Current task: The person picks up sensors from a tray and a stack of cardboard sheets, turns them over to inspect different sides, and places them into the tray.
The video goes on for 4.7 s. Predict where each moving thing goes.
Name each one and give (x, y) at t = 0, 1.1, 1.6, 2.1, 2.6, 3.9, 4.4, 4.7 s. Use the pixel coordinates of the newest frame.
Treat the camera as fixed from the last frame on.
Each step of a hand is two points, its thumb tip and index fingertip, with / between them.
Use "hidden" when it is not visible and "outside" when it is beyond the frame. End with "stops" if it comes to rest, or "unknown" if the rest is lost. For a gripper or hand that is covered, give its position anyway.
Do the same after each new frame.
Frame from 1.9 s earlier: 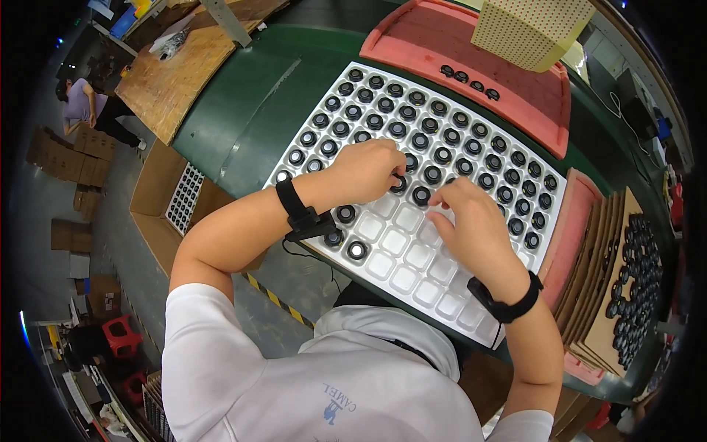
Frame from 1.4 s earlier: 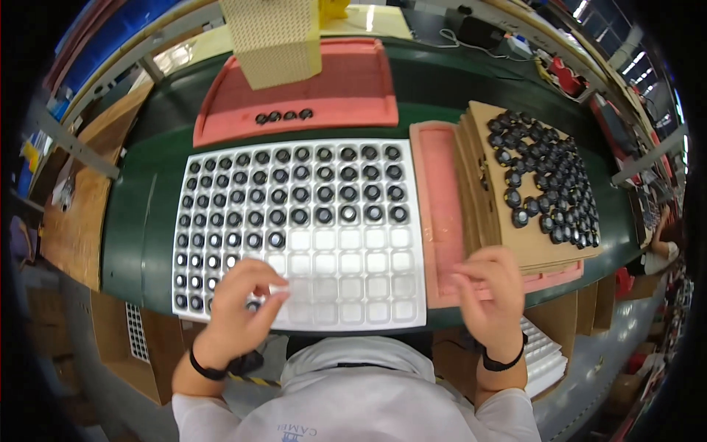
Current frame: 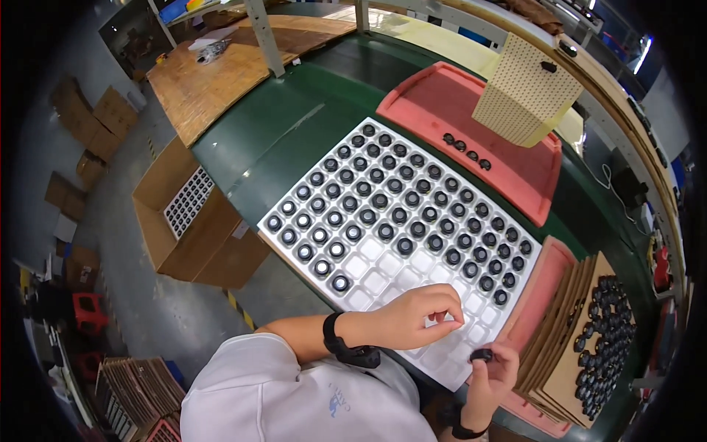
round black sensor: (482, 356) (450, 342) (451, 344) (456, 343) (451, 338) (456, 328) (458, 328) (457, 321)
left hand: (450, 325)/(457, 321) (428, 355)/(451, 332) (428, 354)/(454, 335) (432, 360)/(454, 332) (428, 349)/(453, 329) (438, 328)/(453, 313) (443, 313)/(461, 317) (443, 312)/(460, 311)
right hand: (474, 361)/(492, 340) (442, 347)/(457, 337) (439, 354)/(452, 342) (438, 354)/(451, 343) (450, 347)/(464, 339) (445, 335)/(461, 331) (441, 340)/(471, 320) (440, 337)/(468, 316)

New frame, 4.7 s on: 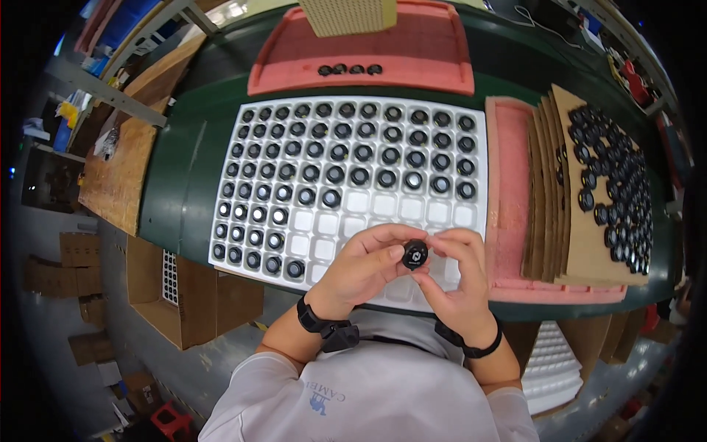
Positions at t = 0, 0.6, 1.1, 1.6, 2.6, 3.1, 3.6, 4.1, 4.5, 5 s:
round black sensor: (414, 254) (356, 201) (358, 199) (366, 204) (360, 203) stops
round black sensor: (601, 214) (601, 214) (601, 214) (601, 214) (604, 213) (584, 210) (476, 272) (401, 257) (403, 269) (412, 284)
round black sensor: (612, 215) (612, 215) (612, 215) (612, 215) (614, 222) (593, 214) (489, 273) (458, 271) (450, 282) (440, 289)
left hand: (398, 251)/(422, 238) (359, 209)/(358, 190) (356, 212)/(360, 195) (356, 219)/(365, 206) unknown
right hand: (418, 275)/(431, 240) (428, 290)/(428, 264) (427, 289)/(426, 266) (429, 290)/(430, 269) (606, 227)/(609, 202) (588, 224)/(587, 199) (473, 293)/(476, 256) (440, 279)/(447, 263) (435, 294)/(447, 274) (427, 297)/(436, 277)

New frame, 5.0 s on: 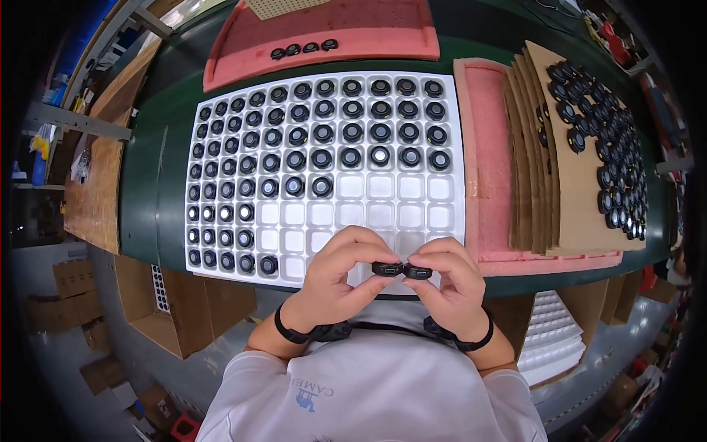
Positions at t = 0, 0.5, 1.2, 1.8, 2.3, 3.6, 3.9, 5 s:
round black sensor: (387, 269) (390, 264) (393, 265) (392, 270) (393, 269) (389, 258) (377, 247) (351, 184)
round black sensor: (418, 272) (426, 265) (423, 266) (424, 270) (425, 272) (423, 261) (414, 252) (381, 185)
left hand: (389, 281)/(391, 258) (387, 283)/(383, 243) (384, 283)/(388, 258) (389, 276)/(399, 258) (388, 283)/(396, 261) (392, 278)/(397, 254) (377, 253)/(378, 231) (351, 194)/(348, 173)
right hand: (405, 280)/(411, 259) (414, 282)/(432, 252) (414, 284)/(435, 257) (417, 279)/(423, 255) (416, 278)/(421, 259) (417, 277)/(422, 251) (418, 260)/(417, 235) (384, 196)/(383, 175)

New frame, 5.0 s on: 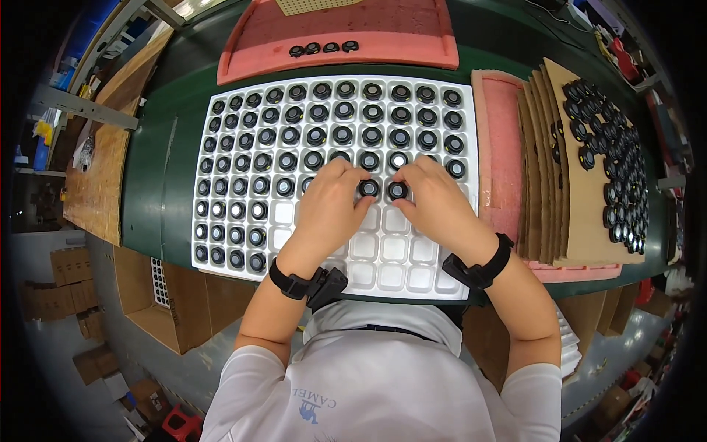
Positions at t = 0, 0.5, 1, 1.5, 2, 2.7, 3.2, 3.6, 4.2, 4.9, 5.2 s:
round black sensor: (616, 234) (616, 234) (612, 237) (514, 285) (440, 248) (419, 271) (407, 265) (412, 270) (414, 271) (413, 269) (411, 266)
round black sensor: (610, 217) (610, 217) (610, 217) (610, 217) (607, 217) (476, 272) (438, 268) (445, 269) (444, 271) (443, 271) (450, 271)
left hand: (367, 198)/(366, 177) (368, 210)/(372, 191) (380, 230)/(385, 218) (493, 293)/(503, 271) (434, 254)/(442, 235) (410, 281)/(424, 260) (403, 286)/(413, 258) (397, 287)/(411, 253) (401, 289)/(411, 269) (403, 281)/(418, 251) (407, 281)/(417, 255)
right hand: (400, 201)/(401, 181) (472, 246)/(482, 216) (609, 246)/(621, 234) (497, 293)/(538, 274) (602, 238)/(619, 216) (460, 292)/(478, 258) (430, 285)/(437, 261) (436, 284)/(455, 257) (433, 287)/(455, 265) (438, 284)/(445, 260) (442, 280)/(444, 260)

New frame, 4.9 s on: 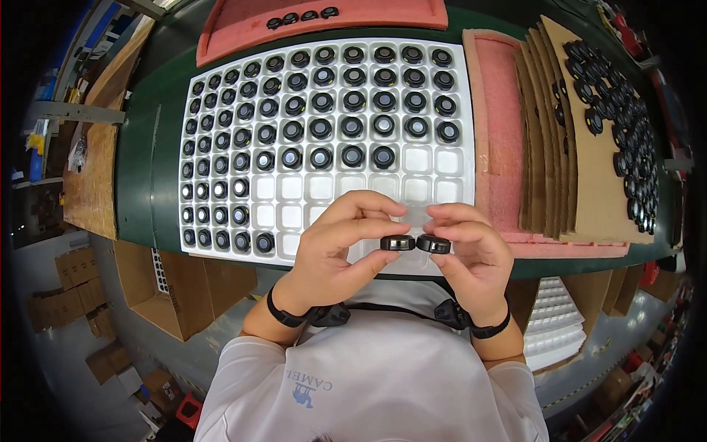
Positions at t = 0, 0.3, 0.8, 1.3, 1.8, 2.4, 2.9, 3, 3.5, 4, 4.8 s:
round black sensor: (398, 243) (396, 240) (396, 239) (398, 234) (404, 228) (417, 168) (415, 162) stops
round black sensor: (433, 244) (442, 244) (431, 242) (432, 238) (439, 233) (457, 168) (449, 165) stops
round black sensor: (633, 209) (633, 209) (633, 209) (633, 209) (633, 209) (633, 209) (633, 209) (633, 209) (633, 209) (602, 217) (507, 236)
left hand: (389, 256)/(403, 222) (394, 256)/(403, 226) (396, 261)/(400, 230) (395, 255)/(402, 232) (400, 247)/(408, 225) (419, 174)/(420, 158) (414, 164)/(412, 147) (414, 166)/(412, 149) (415, 172)/(416, 151) (420, 196)/(424, 177) (462, 245)/(469, 225)
right hand: (429, 259)/(435, 232) (433, 254)/(434, 232) (422, 260)/(426, 232) (426, 255)/(428, 227) (430, 255)/(433, 225) (461, 176)/(462, 157) (454, 172)/(454, 153) (455, 173)/(454, 151) (453, 175)/(455, 149) (613, 226)/(629, 206) (489, 252)/(528, 223)

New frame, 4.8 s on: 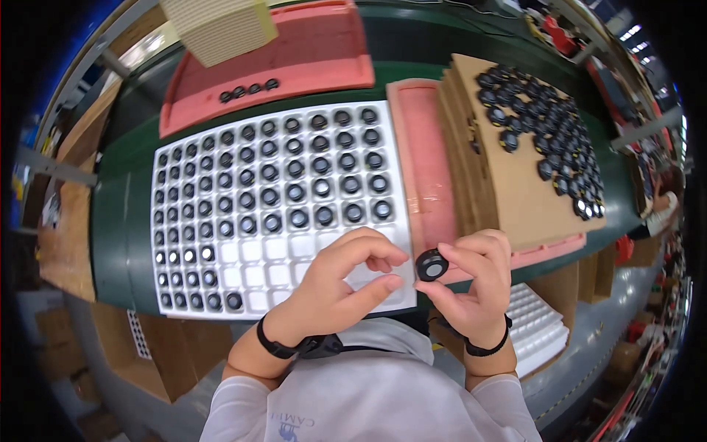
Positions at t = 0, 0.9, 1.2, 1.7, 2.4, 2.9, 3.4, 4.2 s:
round black sensor: (432, 264) (363, 284) (364, 286) (369, 289) (367, 298) (362, 291) (364, 290) (286, 255)
left hand: (394, 279)/(396, 262) (362, 293)/(365, 274) (356, 295)/(364, 276) (346, 300)/(348, 273) (357, 307)/(358, 286) (353, 310)/(356, 273) (355, 306)/(358, 269) (286, 264)/(280, 250)
right hand: (421, 280)/(444, 250) (373, 290)/(380, 277) (364, 301)/(370, 268) (362, 304)/(370, 269) (363, 304)/(369, 283) (370, 306)/(371, 287) (372, 305)/(373, 286) (392, 290)/(391, 271)

